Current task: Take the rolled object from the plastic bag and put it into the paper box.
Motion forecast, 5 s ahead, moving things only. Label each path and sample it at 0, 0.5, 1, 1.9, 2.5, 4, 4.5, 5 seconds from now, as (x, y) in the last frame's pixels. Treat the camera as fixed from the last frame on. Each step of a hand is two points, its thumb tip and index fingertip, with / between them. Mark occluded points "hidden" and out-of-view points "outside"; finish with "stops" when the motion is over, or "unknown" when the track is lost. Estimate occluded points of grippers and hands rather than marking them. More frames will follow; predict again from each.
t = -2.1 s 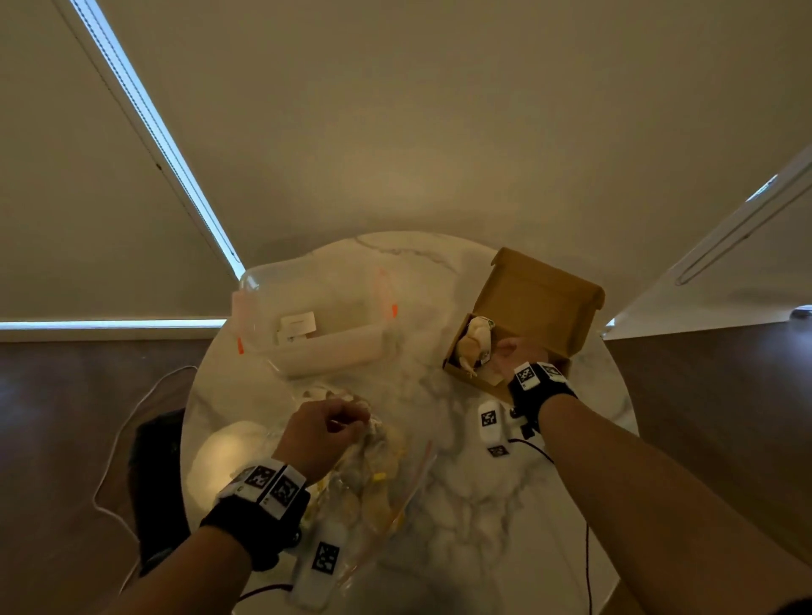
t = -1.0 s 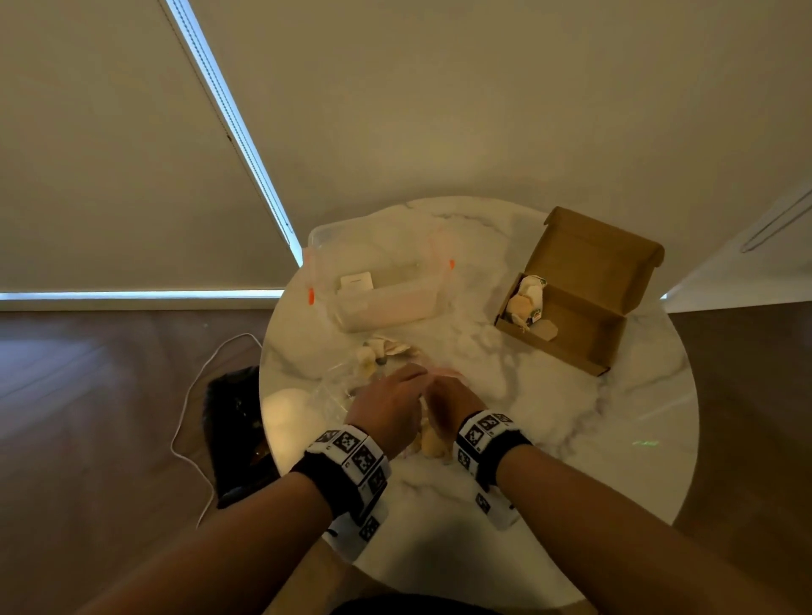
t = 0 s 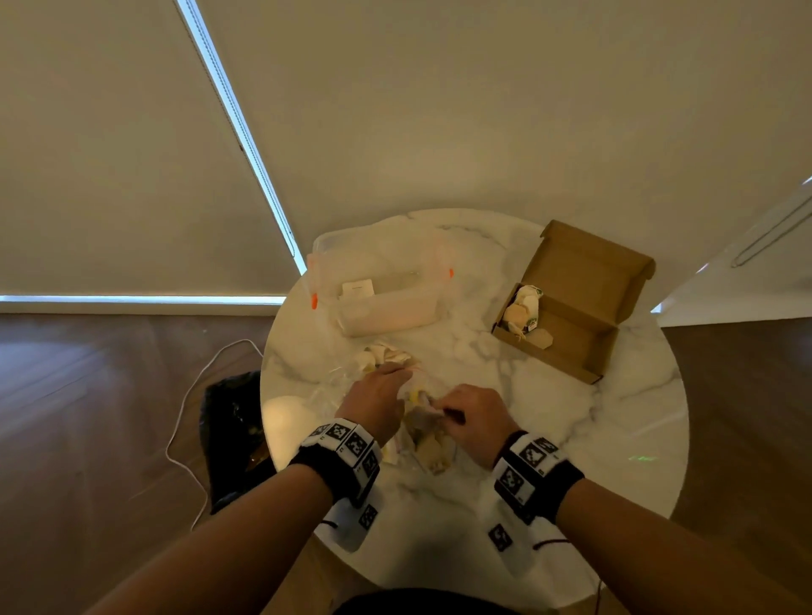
clear zip plastic bag: (403, 425) (441, 441) stops
pale tea bag with yellow tag: (429, 403) (491, 367) (498, 364) (481, 338) (481, 331) (525, 291) (511, 308) (559, 265)
white tea bag with yellow tag: hidden (491, 369) (499, 373) (478, 343) (480, 334) (488, 327) (480, 325) (480, 330)
brown tea bag with string: hidden (490, 374) (496, 378) (472, 355) (476, 342) (470, 309) stops
left hand: (403, 395)/(412, 365) (463, 344)/(475, 340) (504, 334)/(518, 350) (474, 309)/(506, 325) (468, 309)/(503, 317) (488, 330)/(487, 308) (489, 319)/(495, 305) (471, 310)/(483, 309)
right hand: (432, 419)/(428, 414) (500, 383)/(490, 368) (496, 366)/(503, 343) (477, 340)/(486, 313) (505, 322)/(488, 313) (546, 274)/(545, 271) (520, 295)/(521, 294) (581, 249)/(580, 236)

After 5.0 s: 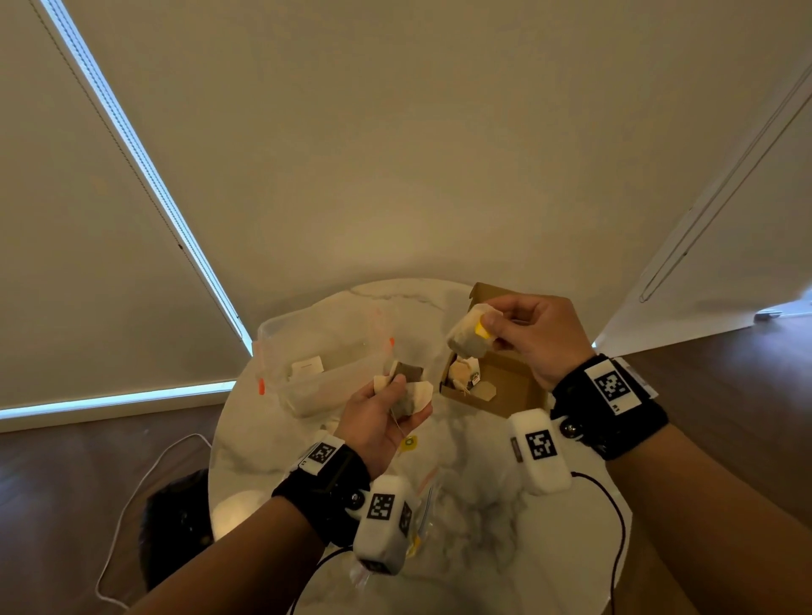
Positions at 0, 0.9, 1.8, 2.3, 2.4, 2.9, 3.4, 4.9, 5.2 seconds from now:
pale tea bag with yellow tag: (471, 332) (479, 383) hidden hidden hidden hidden hidden hidden hidden
white tea bag with yellow tag: (416, 397) (404, 403) (432, 381) (461, 366) (455, 374) (431, 387) (438, 382) (443, 382) (447, 397)
brown tea bag with string: (405, 375) (392, 383) (410, 372) (394, 400) (395, 404) hidden hidden (400, 420) (407, 428)
left hand: (405, 380)/(416, 377) (391, 388)/(403, 384) (395, 365)/(421, 368) (403, 343)/(403, 373) (422, 348)/(414, 370) (427, 365)/(425, 369) (434, 362)/(435, 367) (434, 360)/(432, 368) (437, 371)/(437, 382)
right hand: (485, 317)/(483, 306) (482, 382)/(483, 380) (443, 361)/(444, 360) (464, 347)/(459, 343) (456, 357)/(453, 353) (447, 391)/(450, 387) (442, 382)/(439, 392) (455, 370)/(442, 366) (449, 354)/(445, 345)

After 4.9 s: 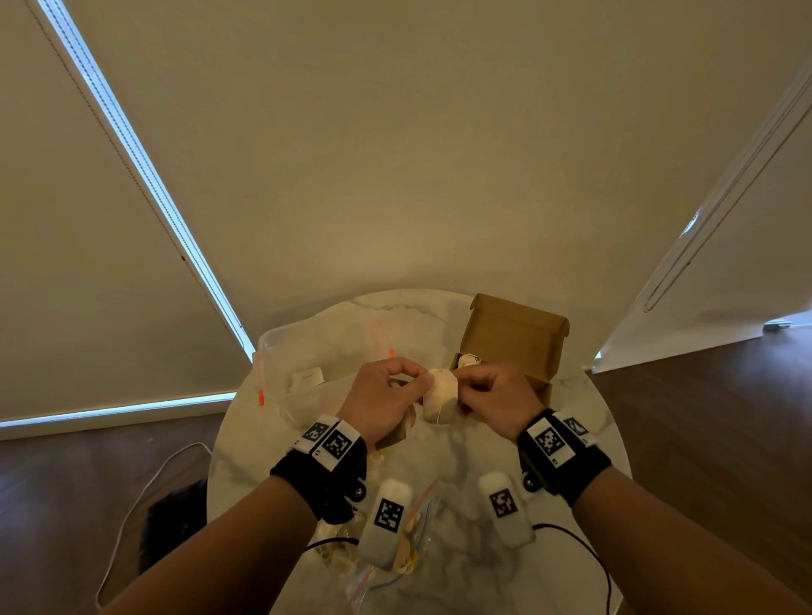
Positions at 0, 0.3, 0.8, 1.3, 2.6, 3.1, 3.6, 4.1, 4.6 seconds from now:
white tea bag with yellow tag: (439, 396) (442, 411) (440, 410) (442, 410) (450, 398) (430, 376) (408, 353) (392, 361) (388, 334)
brown tea bag with string: (395, 434) (402, 442) (403, 440) (404, 441) (402, 441) (401, 424) (415, 416) (462, 404) (466, 449)
left hand: (429, 373)/(428, 381) (433, 385)/(433, 395) (431, 380)/(432, 391) (437, 382)/(436, 390) (438, 377)/(443, 373) (404, 335)/(436, 369) (374, 334)/(405, 345) (385, 340)/(384, 346) (373, 318)/(378, 316)
right hand: (451, 383)/(437, 379) (445, 367)/(440, 358) (451, 388)/(446, 387) (457, 392)/(450, 381) (460, 385)/(461, 385) (445, 373)/(451, 389) (423, 422)/(434, 421) (465, 423)/(461, 405) (474, 452)/(458, 446)

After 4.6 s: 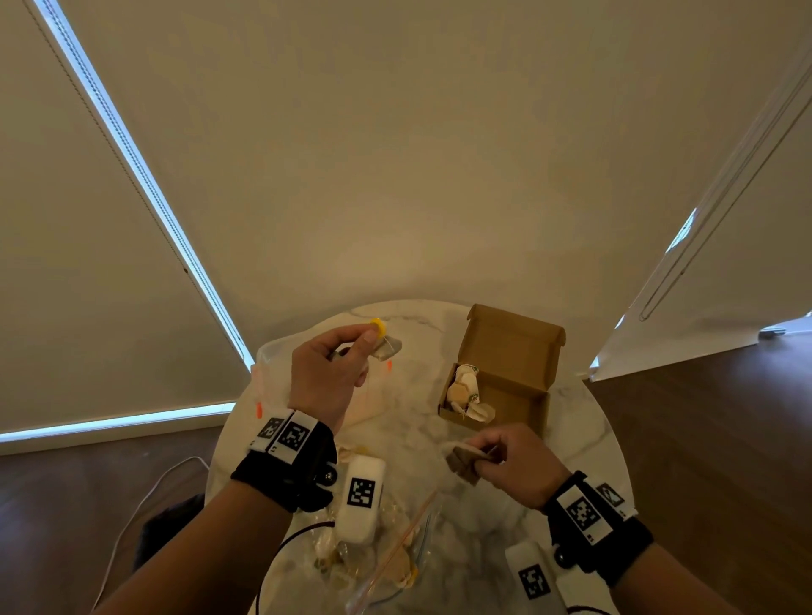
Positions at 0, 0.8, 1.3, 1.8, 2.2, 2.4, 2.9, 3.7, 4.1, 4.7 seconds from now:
white tea bag with yellow tag: (386, 346) (396, 400) (384, 386) hidden hidden hidden (395, 426) (427, 387) (444, 369) (440, 369)
brown tea bag with string: (464, 460) (429, 383) (428, 389) (437, 383) (480, 359) (500, 381) (492, 412) hidden hidden hidden
left hand: (370, 330)/(375, 328) (416, 371)/(414, 366) (429, 386)/(424, 368) (446, 403)/(439, 384) (442, 397)/(430, 390) (422, 395)/(414, 410) (402, 408)/(411, 409) (431, 405)/(429, 371) (446, 374)/(450, 355) (439, 346)/(453, 352)
right hand: (472, 463)/(456, 457) (440, 391)/(434, 382) (442, 384)/(439, 379) (449, 383)/(446, 365) (483, 354)/(480, 349) (508, 377)/(508, 373) (490, 411)/(501, 428) (440, 380)/(443, 382) (445, 354)/(447, 359) (439, 359)/(444, 362)

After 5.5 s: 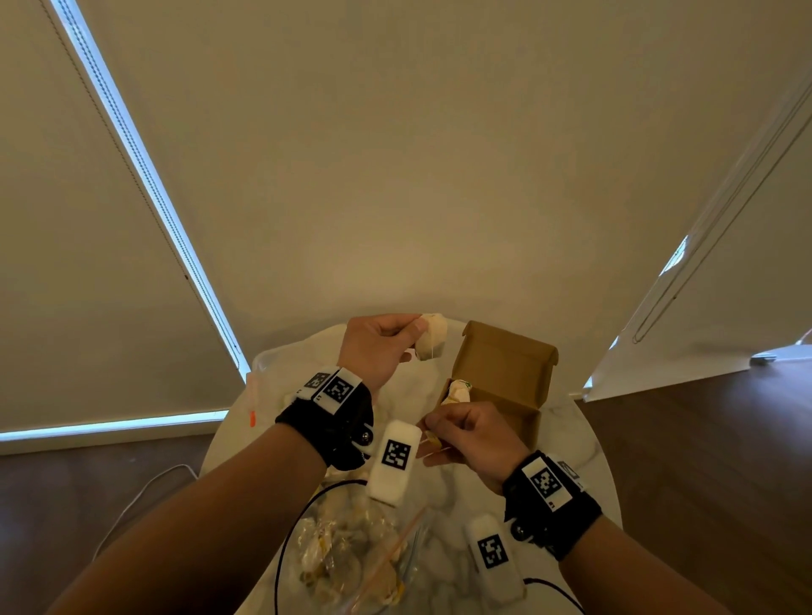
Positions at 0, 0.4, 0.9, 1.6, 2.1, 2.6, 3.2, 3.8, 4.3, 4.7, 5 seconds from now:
clear zip plastic bag: (359, 558) (359, 558) (359, 558) (359, 558) (359, 558) (359, 558) (359, 558) (359, 558) (353, 552) (332, 539) (330, 539)
white tea bag with yellow tag: (430, 336) (436, 346) (436, 397) (434, 407) (435, 406) (441, 404) (496, 411) (490, 404) stops
left hand: (421, 323)/(427, 318) (425, 332)/(431, 332) (429, 381)/(435, 380) (426, 382)/(435, 386) (429, 384)/(437, 387) (438, 388)/(447, 384) (386, 409)/(391, 407) (353, 467)/(357, 465) (354, 573)/(369, 572) (349, 545)/(365, 527) (350, 547)/(367, 524)
right hand: (427, 421)/(416, 430) (437, 431)/(433, 427) (452, 370)/(444, 371) (449, 380)/(446, 377) (454, 384)/(455, 384) (451, 389)/(457, 385) (495, 399)/(499, 398) (479, 430)/(476, 429) (413, 560)/(412, 563) (381, 594)/(370, 513) (380, 564)/(378, 524)

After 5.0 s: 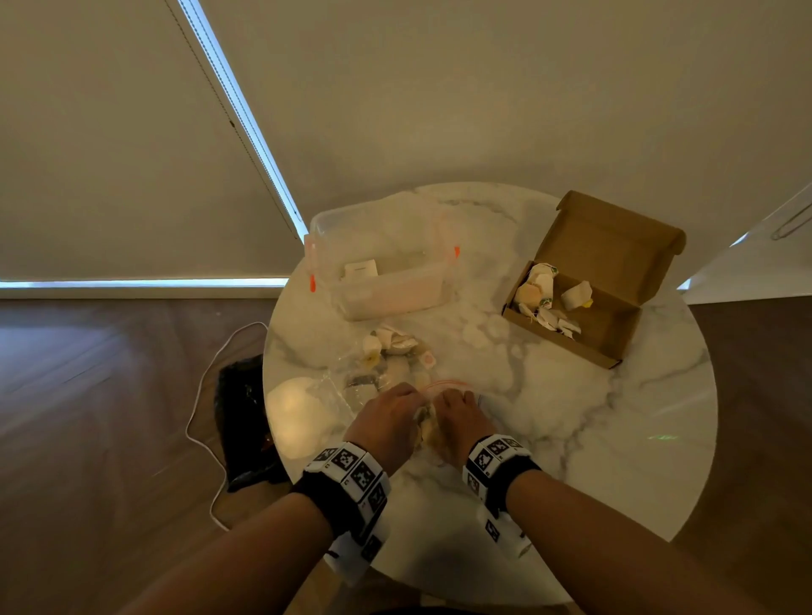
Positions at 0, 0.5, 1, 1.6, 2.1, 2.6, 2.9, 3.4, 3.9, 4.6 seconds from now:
clear zip plastic bag: (391, 406) (390, 398) (460, 405) stops
tea bag with white printed tag: hidden (453, 401) (545, 301) (510, 296) (501, 289) (500, 292) (500, 295) (507, 295) (519, 287) (536, 282)
rolled tea bag with yellow label: hidden (448, 403) (537, 301) (485, 296) (483, 287) (488, 295) (490, 298) (497, 298) (491, 290) (477, 277)
left hand: (412, 417)/(429, 399) (412, 384)/(422, 365) (476, 342)/(473, 333) (510, 288)/(524, 288) (499, 268)/(510, 269) (503, 249)/(521, 278) (501, 237)/(526, 277) (498, 243)/(529, 277) (508, 258)/(527, 277) (507, 268)/(517, 265)
right hand: (438, 434)/(438, 398) (445, 412)/(448, 399) (516, 321)/(519, 310) (487, 322)/(507, 292) (530, 281)/(526, 258) (509, 308)/(498, 287) (521, 285)/(509, 273) (523, 277)/(514, 282) (525, 271)/(523, 275) (591, 225)/(585, 214)

